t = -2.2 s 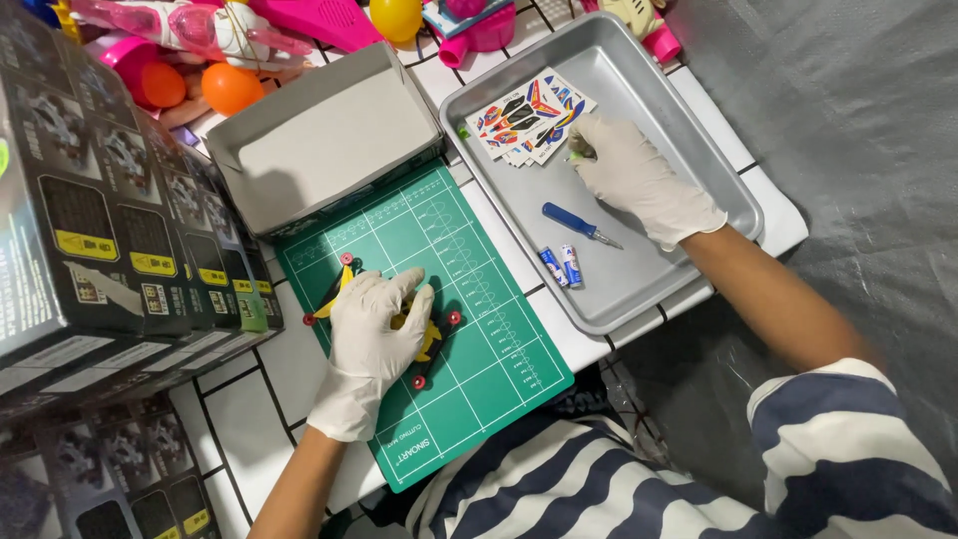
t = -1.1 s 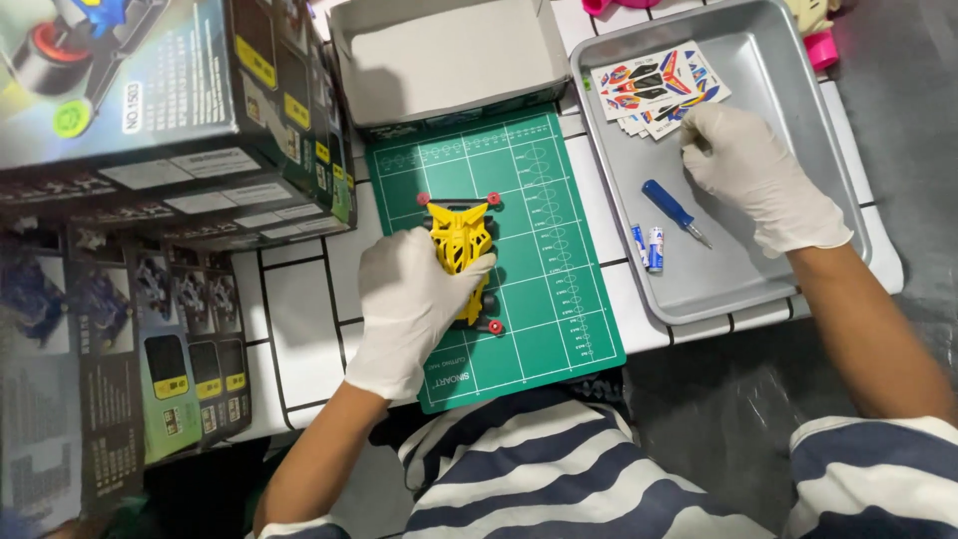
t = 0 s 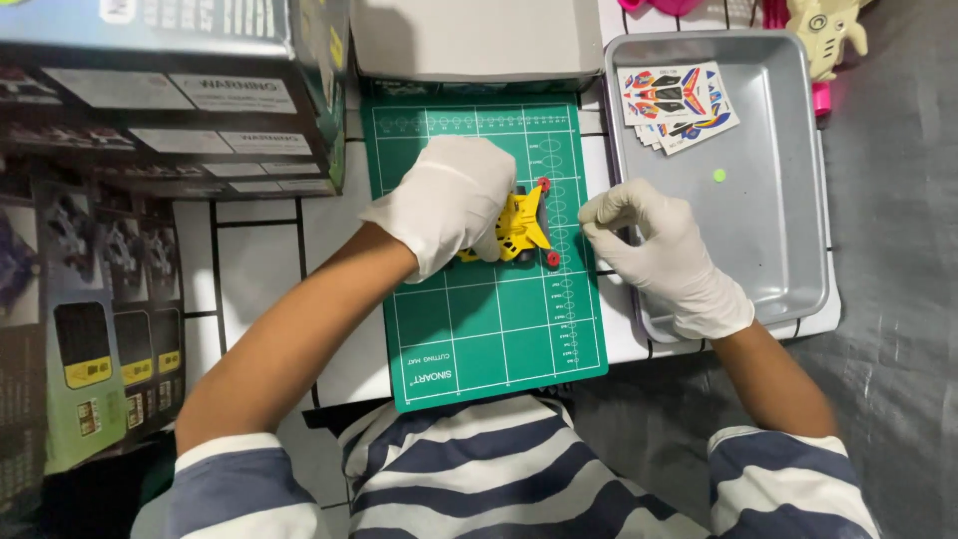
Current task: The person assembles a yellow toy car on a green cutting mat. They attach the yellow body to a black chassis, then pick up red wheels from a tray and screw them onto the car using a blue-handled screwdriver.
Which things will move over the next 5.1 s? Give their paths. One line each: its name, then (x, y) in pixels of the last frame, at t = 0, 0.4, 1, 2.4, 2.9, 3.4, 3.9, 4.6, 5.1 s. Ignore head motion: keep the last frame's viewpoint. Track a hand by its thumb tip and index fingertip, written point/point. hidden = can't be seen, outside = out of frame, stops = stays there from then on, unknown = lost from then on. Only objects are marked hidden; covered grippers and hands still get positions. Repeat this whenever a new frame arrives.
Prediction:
yellow toy car: (486, 225) (483, 229) (484, 227) (487, 228) (486, 227) (487, 224) (494, 224) (488, 211) (432, 239)
left hand: (497, 256)/(487, 197) (489, 264)/(481, 202) (505, 270)/(466, 177) (493, 264)/(481, 201) (509, 279)/(476, 203) (523, 271)/(471, 197) (505, 257)/(503, 190) (488, 262)/(485, 202) (411, 279)/(460, 209)
right hand: (587, 226)/(598, 219) (558, 260)/(575, 252) (552, 254)/(572, 263) (558, 263)/(578, 267) (553, 258)/(561, 268) (556, 257)/(557, 262) (552, 257)/(551, 253) (696, 213)/(712, 215) (829, 183)/(821, 184)

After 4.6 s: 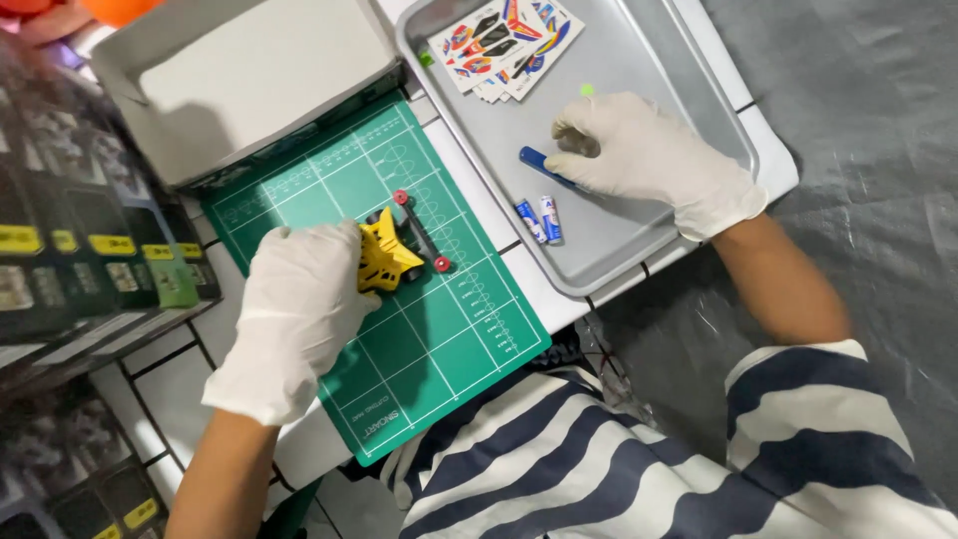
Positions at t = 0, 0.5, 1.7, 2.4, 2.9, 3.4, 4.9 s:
yellow toy car: (352, 262) (326, 306) (336, 306) (336, 303) (345, 300) (343, 298) (350, 293)
stack of colorful sticker sheets: (503, 40) (503, 40) (476, 28) (483, 39) (480, 47) stops
left hand: (378, 307)/(343, 256) (326, 350)/(338, 265) (294, 330)/(343, 263) (302, 326)/(340, 260) (340, 335)/(346, 260) stops
right hand: (553, 164)/(574, 155) (673, 64)/(670, 68) (527, 12)/(544, 18) (513, 64)/(545, 66) (503, 106)/(495, 100) (495, 95)/(496, 94) (425, 234)/(414, 236)

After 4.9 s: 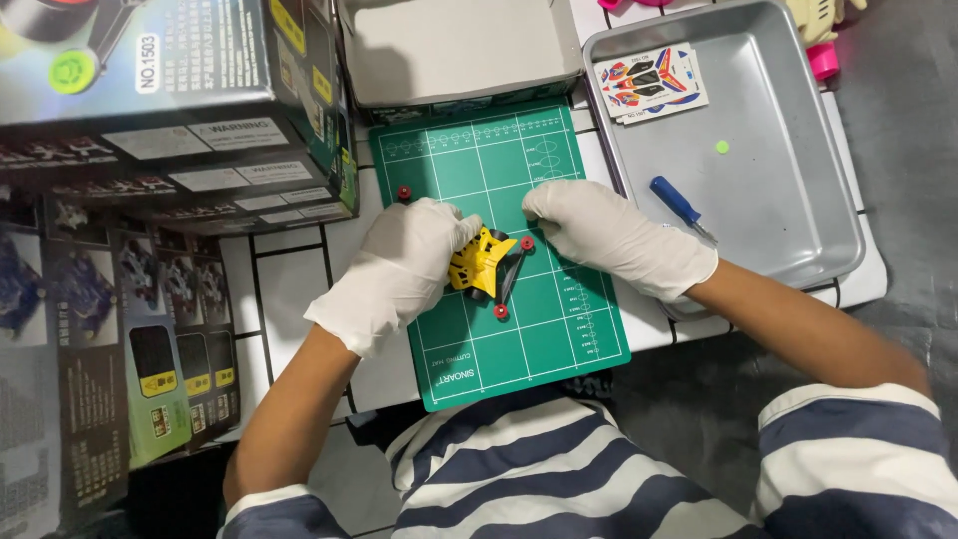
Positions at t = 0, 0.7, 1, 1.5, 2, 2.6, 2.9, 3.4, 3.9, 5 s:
left hand: (436, 283)/(466, 233) (431, 281)/(466, 235) (439, 283)/(460, 237) (447, 287)/(465, 243) (446, 273)/(454, 251) (444, 270)/(450, 254) (448, 279)/(453, 251) stops
right hand: (542, 222)/(532, 220) (514, 240)/(510, 229) (519, 240)/(516, 234) (522, 240)/(518, 241) (526, 240)/(521, 247) (532, 241)/(525, 251) (528, 239)/(528, 253) (526, 243)/(522, 251) (528, 241)/(526, 250) (522, 242)/(518, 251)

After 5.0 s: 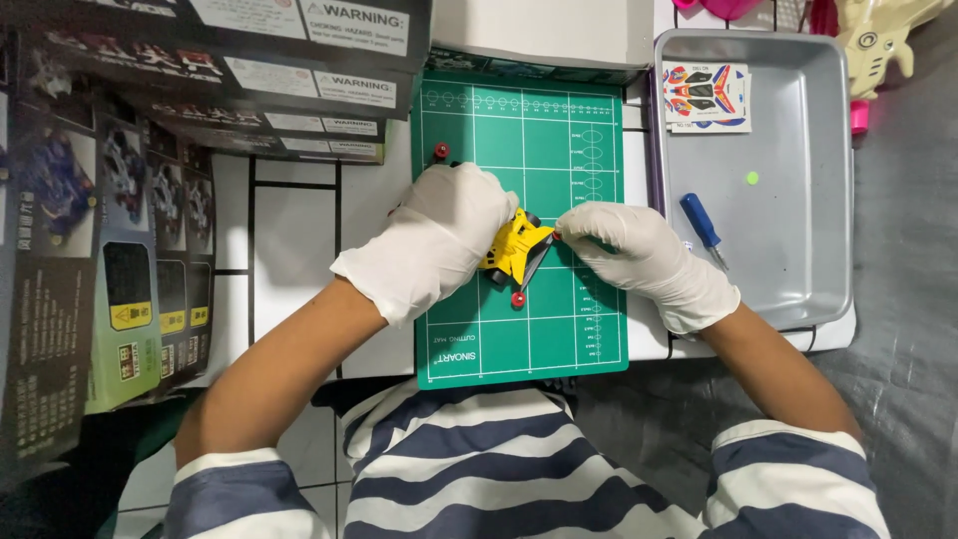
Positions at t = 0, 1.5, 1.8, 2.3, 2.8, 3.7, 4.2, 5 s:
yellow toy car: (488, 228) (478, 228) (500, 232) (537, 199) (539, 208) (533, 207) (525, 220) (527, 220)
blue-handled screwdriver: (704, 229) (704, 229) (710, 228) (721, 225) (732, 193) (632, 254) (616, 274) (611, 274)
left hand: (476, 261)/(491, 226) (456, 243)/(498, 200) (459, 241)/(522, 214) (484, 211)/(579, 175) (569, 233)/(571, 176) (578, 251)/(514, 168) (565, 277)/(504, 209) (567, 277)/(502, 208)
right hand: (564, 231)/(560, 238) (569, 237)/(571, 227) (704, 179)/(712, 168) (701, 209)/(698, 203) (767, 167)/(759, 147) (621, 265)/(684, 221) (599, 287)/(653, 254) (586, 288)/(648, 259)

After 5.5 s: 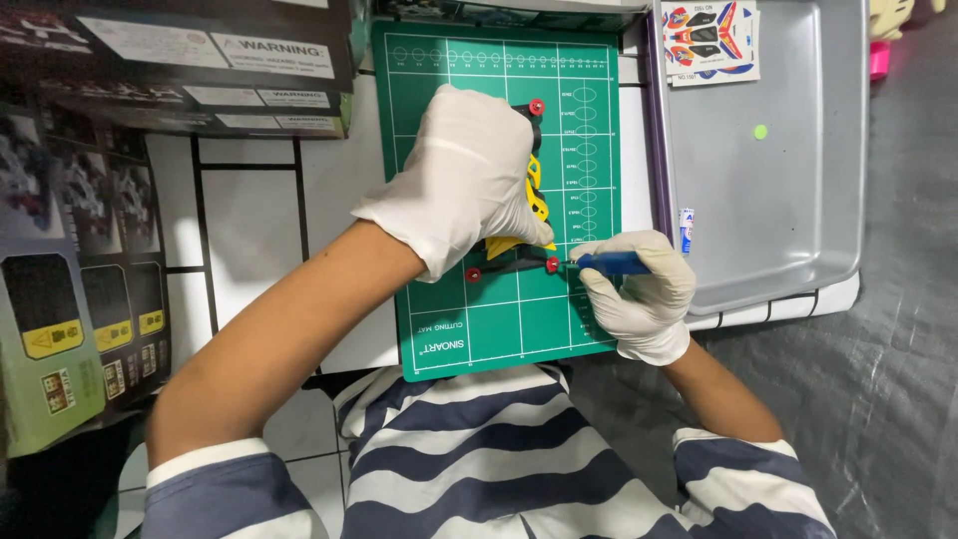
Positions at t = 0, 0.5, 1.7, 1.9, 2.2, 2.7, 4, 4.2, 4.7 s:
yellow toy car: (509, 190) (510, 191) (512, 183) (511, 184) (508, 185) (513, 187) (488, 266) stops
blue-handled screwdriver: (605, 264) (604, 262) (512, 255) (505, 256) (496, 265) (513, 284) (597, 167) (595, 170) (593, 180)
left hand: (556, 251)/(485, 178) (555, 248)/(486, 177) (534, 191)/(502, 172) (540, 194)/(499, 172) (551, 215)/(502, 171) (545, 226)/(502, 159) (512, 334)/(498, 215) (514, 336)/(500, 209) (488, 286)/(506, 201)
right hand: (586, 271)/(638, 248) (589, 267)/(646, 243) (514, 270)/(552, 233) (509, 270)/(544, 237) (513, 279)/(534, 244) (488, 282)/(520, 272) (580, 174)/(625, 126) (575, 177)/(618, 133) (561, 171)/(602, 145)

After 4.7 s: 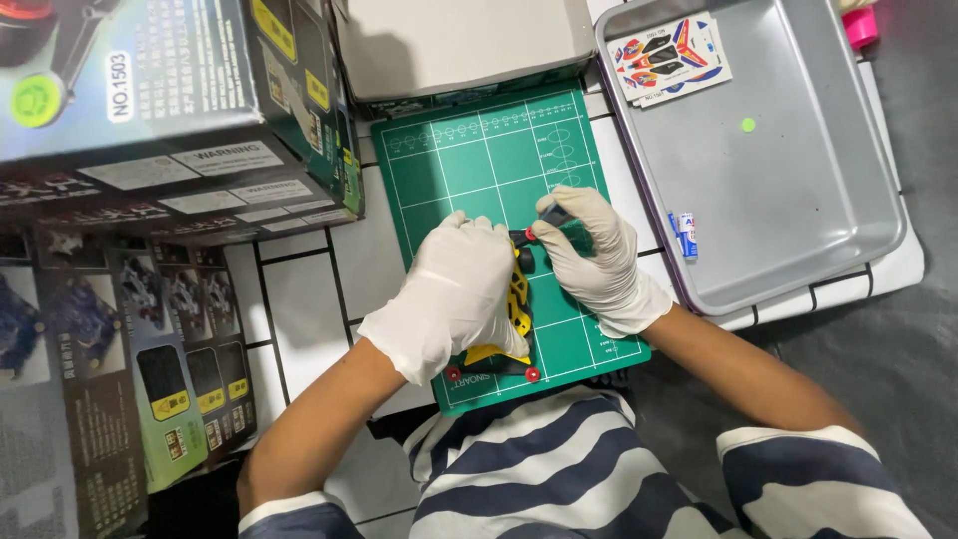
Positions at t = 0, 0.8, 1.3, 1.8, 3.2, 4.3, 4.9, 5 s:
yellow toy car: (495, 304) (502, 301) (495, 283) (478, 244) (461, 263) stops
blue-handled screwdriver: (551, 219) (555, 217) (590, 210) (601, 179) (533, 159) (530, 158) (524, 170) (520, 182)
left hand: (496, 323)/(498, 248) (534, 308)/(463, 251) (530, 302)/(474, 265) (499, 263)/(487, 205) (507, 263)/(471, 236) stops
right hand: (533, 214)/(557, 187) (551, 223)/(556, 185) (564, 211)/(611, 160) (569, 194)/(625, 128) (520, 170)/(542, 103) (516, 177)/(537, 104) (510, 183)/(524, 128) (504, 190)/(510, 146)

